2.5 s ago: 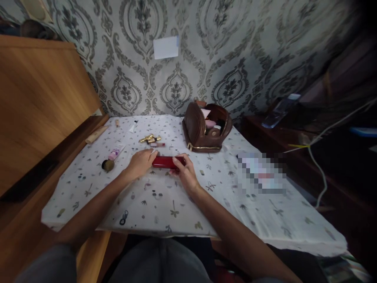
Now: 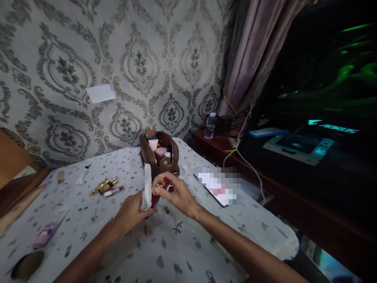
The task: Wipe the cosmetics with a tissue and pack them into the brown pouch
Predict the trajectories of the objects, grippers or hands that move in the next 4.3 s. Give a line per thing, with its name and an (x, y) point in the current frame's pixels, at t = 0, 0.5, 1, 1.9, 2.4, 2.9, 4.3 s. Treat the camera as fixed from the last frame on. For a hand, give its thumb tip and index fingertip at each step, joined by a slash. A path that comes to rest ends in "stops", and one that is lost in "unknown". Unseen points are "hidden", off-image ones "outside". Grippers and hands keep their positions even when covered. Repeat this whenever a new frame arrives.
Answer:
red cosmetic bottle with gold cap: (156, 193) (158, 191) (179, 176) (157, 144) (157, 148) stops
white tissue: (147, 187) (147, 199) (163, 178) (142, 149) (146, 146) (146, 144) (128, 184)
left hand: (154, 210)/(153, 201) (159, 208)/(157, 210) (174, 176)/(175, 188) (142, 154)/(143, 152) (147, 150)/(145, 149) (151, 148)/(149, 152) (130, 174)/(127, 186)
right hand: (154, 188)/(157, 184) (161, 230)/(163, 188) (179, 194)/(179, 172) (153, 142)/(156, 138) (155, 148)/(156, 142) (156, 148)/(156, 143) (161, 160)/(160, 163)

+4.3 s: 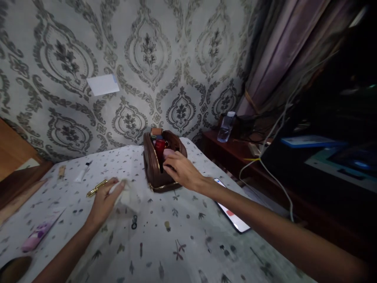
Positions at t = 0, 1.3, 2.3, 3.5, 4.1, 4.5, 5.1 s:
white tissue: (123, 193) hidden (130, 219) (126, 230) (127, 229) (128, 229) (130, 227)
left hand: (125, 182)/(121, 195) (147, 175)/(161, 162) (133, 217)/(138, 216) (126, 239)/(133, 231) stops
right hand: (164, 166)/(163, 170) (172, 174)/(169, 176) (166, 148)/(159, 146) (156, 147)/(160, 142) (158, 147)/(161, 141) (156, 147)/(160, 143) (160, 138)/(159, 141)

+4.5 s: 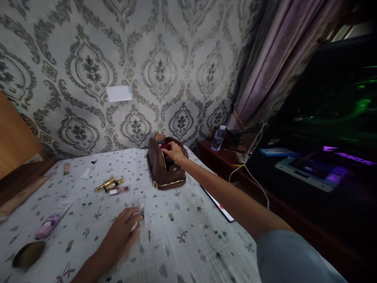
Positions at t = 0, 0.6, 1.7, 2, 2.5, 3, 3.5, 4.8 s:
red cosmetic bottle with gold cap: (166, 149) (165, 150) (151, 165) (160, 159) (187, 138) (166, 151) stops
white tissue: (138, 218) (139, 217) (152, 186) (150, 180) hidden hidden hidden hidden
left hand: (137, 226)/(143, 220) (137, 225)/(143, 218) (160, 163)/(155, 152) (142, 154)/(143, 158) (167, 158)/(167, 155) (162, 159)/(162, 154) (162, 158)/(158, 148) (158, 160)/(157, 155)
right hand: (162, 150)/(165, 146) (166, 143)/(164, 145) (153, 170)/(149, 147) (172, 154)/(170, 149) (200, 123)/(197, 126) (164, 147)/(164, 145) (168, 149)/(168, 152) (165, 148)/(165, 149)

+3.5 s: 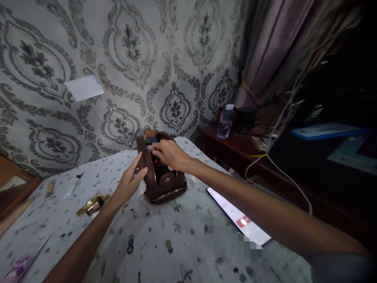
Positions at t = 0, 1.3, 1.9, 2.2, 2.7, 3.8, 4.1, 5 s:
white tissue: hidden hidden (139, 156) (140, 156) hidden hidden hidden (112, 213)
left hand: (145, 167)/(142, 152) (140, 171)/(142, 161) (141, 142)/(139, 137) (142, 142)/(140, 137) unknown
right hand: (153, 152)/(155, 157) (151, 151)/(153, 151) (149, 144)/(150, 146) (148, 145)/(150, 149) (153, 153)/(152, 148) (171, 193)/(163, 193) (167, 195)/(161, 192) (112, 236)/(105, 231)

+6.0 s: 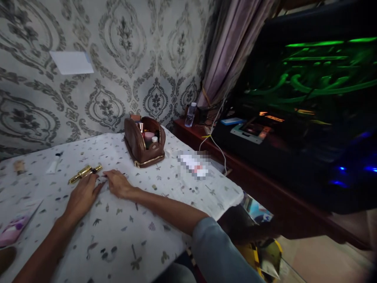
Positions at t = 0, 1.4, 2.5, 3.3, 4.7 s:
white tissue: (100, 182) (104, 178) (106, 184) (113, 189) (109, 186)
small pink lip gloss tube: hidden (115, 183) (112, 195) (121, 177) (117, 190)
left hand: (103, 182)/(100, 179) (113, 178)/(105, 169) (107, 176)/(110, 175) (118, 184)/(119, 186) (109, 179)/(111, 181)
right hand: (109, 182)/(100, 175) (113, 185)/(115, 181) (109, 192)/(111, 185) (119, 177)/(121, 176) (116, 185)/(119, 179)

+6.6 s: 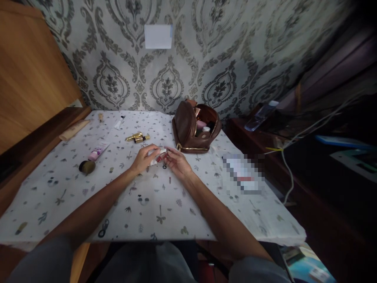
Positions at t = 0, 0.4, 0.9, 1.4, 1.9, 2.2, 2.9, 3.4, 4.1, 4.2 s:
white tissue: (157, 156) (154, 153) (152, 150) (159, 155) (155, 147) (158, 156) (156, 151) (162, 153) (196, 128) (198, 127)
small pink lip gloss tube: (161, 156) (164, 150) (160, 157) (165, 151) (160, 154) (165, 149) (159, 155) (170, 145) (213, 136) (218, 134)
left hand: (160, 150)/(160, 153) (161, 150)/(160, 149) (156, 147)/(158, 145) (161, 155)/(167, 151) (156, 147)/(160, 142) (161, 152)/(166, 149) (157, 146)/(160, 148) (165, 157)/(164, 158) (191, 131)/(202, 127) (192, 129)/(203, 126)
right hand: (165, 152)/(166, 148) (169, 149)/(172, 150) (159, 157)/(159, 154) (163, 153)/(165, 152) (161, 153)/(159, 154) (164, 151)/(164, 151) (160, 156)/(157, 152) (167, 150)/(167, 148) (212, 142)/(208, 139) (217, 138)/(213, 136)

